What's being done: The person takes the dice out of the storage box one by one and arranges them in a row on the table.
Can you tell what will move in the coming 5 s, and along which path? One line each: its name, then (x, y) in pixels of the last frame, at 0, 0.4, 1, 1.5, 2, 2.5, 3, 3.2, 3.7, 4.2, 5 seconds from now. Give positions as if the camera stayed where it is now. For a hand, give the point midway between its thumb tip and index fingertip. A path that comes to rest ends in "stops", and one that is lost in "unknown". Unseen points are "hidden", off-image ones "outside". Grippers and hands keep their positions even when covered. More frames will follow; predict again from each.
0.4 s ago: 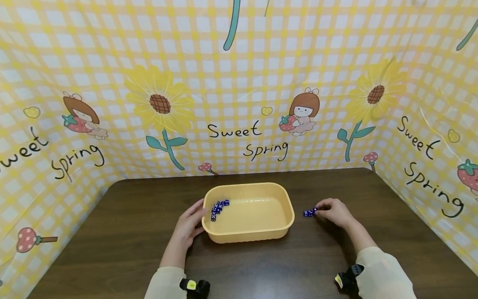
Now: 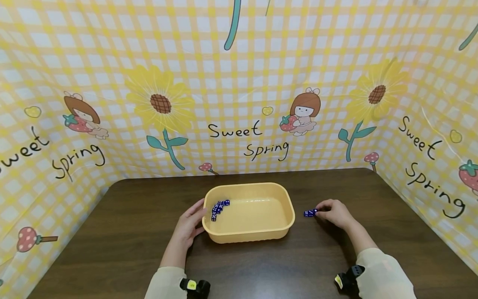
right hand: (307, 211) (306, 211) (306, 208) (304, 192) (296, 178) (281, 166) (258, 165) (246, 168) (224, 186) (214, 201) (209, 212)

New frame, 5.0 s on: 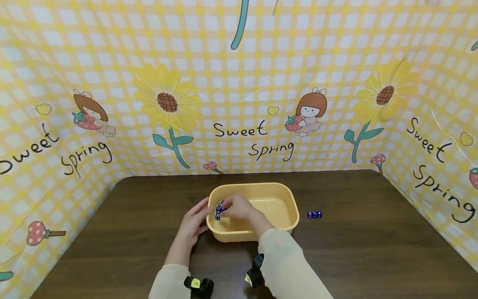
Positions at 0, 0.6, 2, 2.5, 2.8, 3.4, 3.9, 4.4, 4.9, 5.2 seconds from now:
blue die: hidden hidden (218, 214) (219, 213) (220, 206) (232, 190) (251, 177) (275, 175) (298, 182) (309, 187)
right hand: (214, 211) (213, 214) (212, 219) (213, 217) (215, 211) (225, 190) (243, 178) (266, 175) (289, 182) (301, 187)

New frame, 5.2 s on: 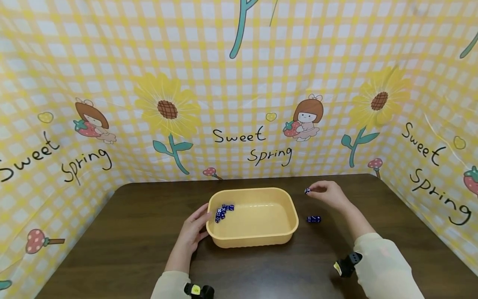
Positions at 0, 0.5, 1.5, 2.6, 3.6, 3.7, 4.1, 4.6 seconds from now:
blue die: (307, 191) (321, 206) (324, 217) stops
right hand: (299, 191) (312, 206) (316, 217) (314, 212) (284, 169) (282, 169) (255, 173) (233, 187)

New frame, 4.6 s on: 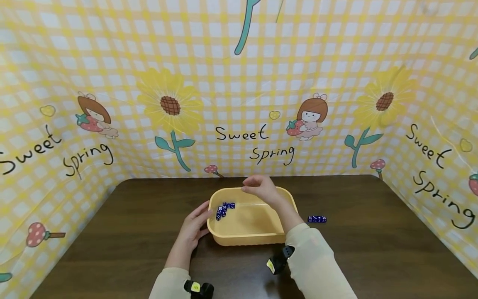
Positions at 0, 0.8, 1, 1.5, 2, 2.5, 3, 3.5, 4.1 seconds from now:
blue die: (224, 213) (224, 213) (224, 213) (224, 213) (224, 213) (222, 215) (223, 215) (223, 211) (230, 198)
right hand: (235, 185) (218, 205) (218, 209) (217, 212) (217, 215) (216, 217) (216, 216) (217, 213) (223, 197)

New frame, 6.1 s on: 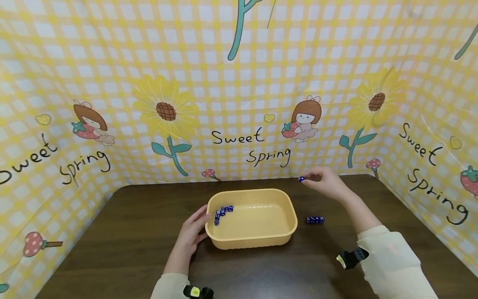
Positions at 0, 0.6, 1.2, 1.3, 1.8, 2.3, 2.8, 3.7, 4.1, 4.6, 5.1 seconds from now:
blue die: (301, 179) (326, 205) (328, 217) (328, 218) stops
right hand: (293, 181) (317, 206) (320, 216) (319, 217) (317, 218) (316, 217) (313, 201) (284, 164) (270, 162) (237, 176) (222, 194)

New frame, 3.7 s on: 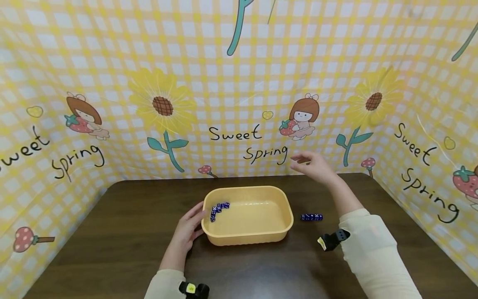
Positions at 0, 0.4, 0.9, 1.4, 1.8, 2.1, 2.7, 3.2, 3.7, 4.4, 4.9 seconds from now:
right hand: (282, 161) (267, 159) (235, 173) (219, 191) (212, 202) (209, 207) (208, 215) (206, 219) (205, 220) (206, 219) (209, 216)

